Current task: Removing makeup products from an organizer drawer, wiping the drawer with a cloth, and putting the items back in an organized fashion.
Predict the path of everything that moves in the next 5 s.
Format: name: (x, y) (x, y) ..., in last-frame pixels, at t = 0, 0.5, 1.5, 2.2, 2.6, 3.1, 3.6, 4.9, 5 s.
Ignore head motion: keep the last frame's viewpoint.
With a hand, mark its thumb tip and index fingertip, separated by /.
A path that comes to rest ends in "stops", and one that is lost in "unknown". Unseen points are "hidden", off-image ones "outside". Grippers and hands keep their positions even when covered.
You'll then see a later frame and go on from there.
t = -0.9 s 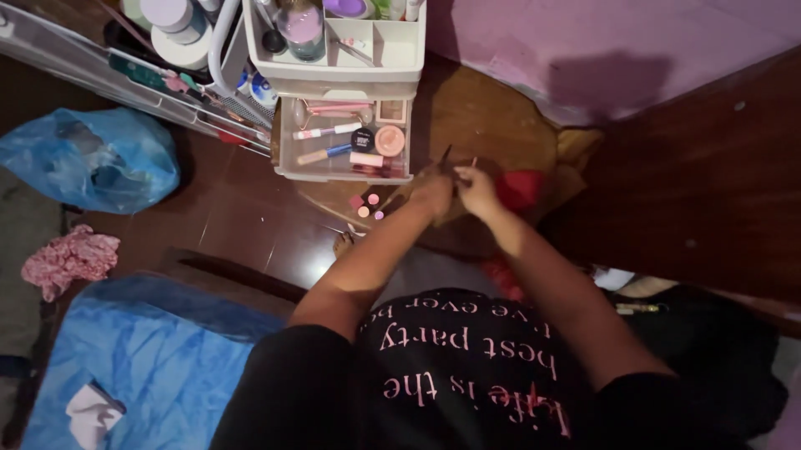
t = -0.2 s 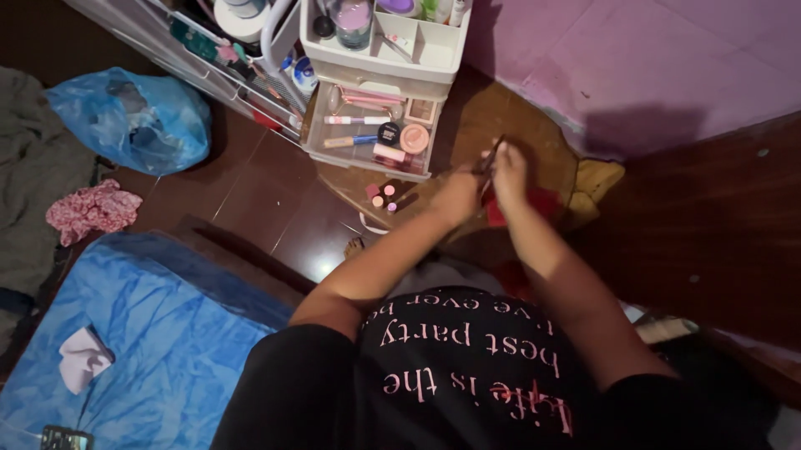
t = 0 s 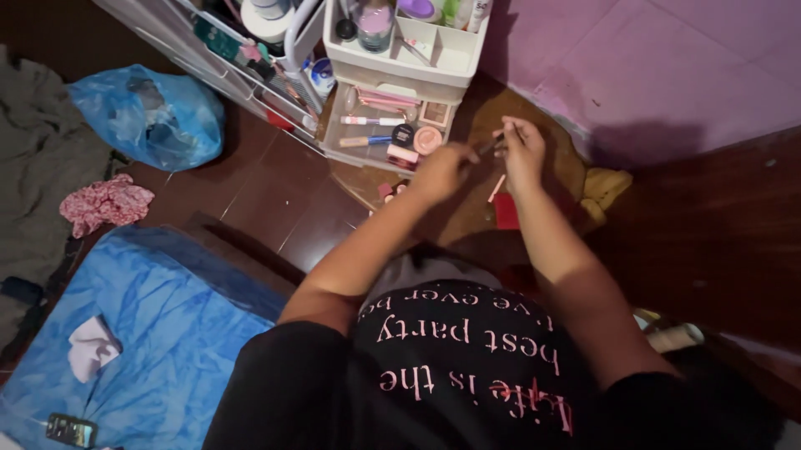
dark makeup pencil: (492, 143) (386, 132) (378, 113) (385, 100) stops
slim pink makeup pencil: (497, 189) (497, 189) (497, 189) (497, 189) (495, 168) (494, 163) (488, 130) (385, 106) (385, 105)
beige tube with blue cap: (365, 140) (365, 140) (360, 123) (366, 113) stops
white and pink makeup tube: (372, 121) (371, 120) (368, 116) (369, 105) stops
left hand: (466, 171)/(475, 160) (356, 140)/(361, 137) (348, 120)/(356, 110) (438, 129)/(436, 123) (490, 157)/(484, 162) (494, 173)/(498, 163) (478, 140)/(490, 123) (366, 116)/(371, 118) (366, 115)/(372, 115)
right hand: (506, 124)/(500, 121) (416, 136)/(415, 129) (392, 126)/(383, 118) (510, 115)/(512, 118) (517, 152)/(503, 159) (515, 155)/(493, 164) (494, 126)/(500, 118) (409, 115)/(398, 106) (409, 117)/(397, 107)

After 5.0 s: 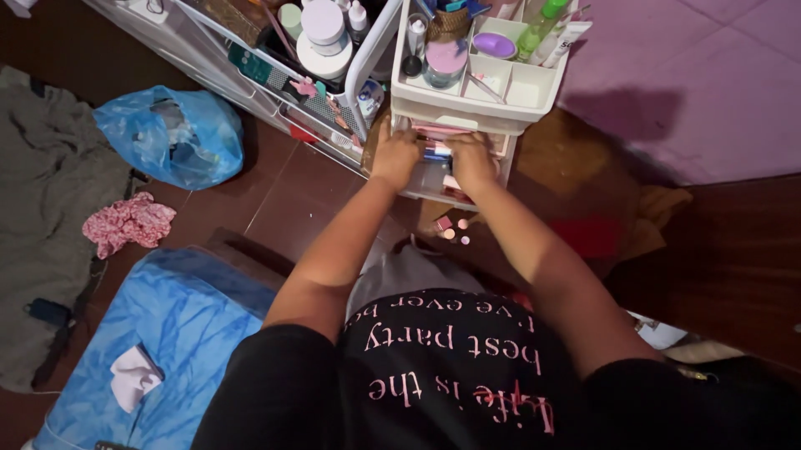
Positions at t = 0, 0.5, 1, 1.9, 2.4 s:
slim pink makeup pencil: (434, 143) (436, 149) (434, 159) stops
peach-capped lip gloss tube: (449, 233) (449, 233) (449, 233) (464, 194) (474, 169)
left hand: (413, 152)/(418, 150) (413, 163)/(426, 152) (441, 227)/(443, 216) (455, 237)/(456, 216) (457, 188)/(465, 170)
right hand: (457, 152)/(444, 142) (456, 165)/(449, 154) (446, 238)/(444, 225) (470, 230)/(468, 222) (496, 161)/(496, 152)

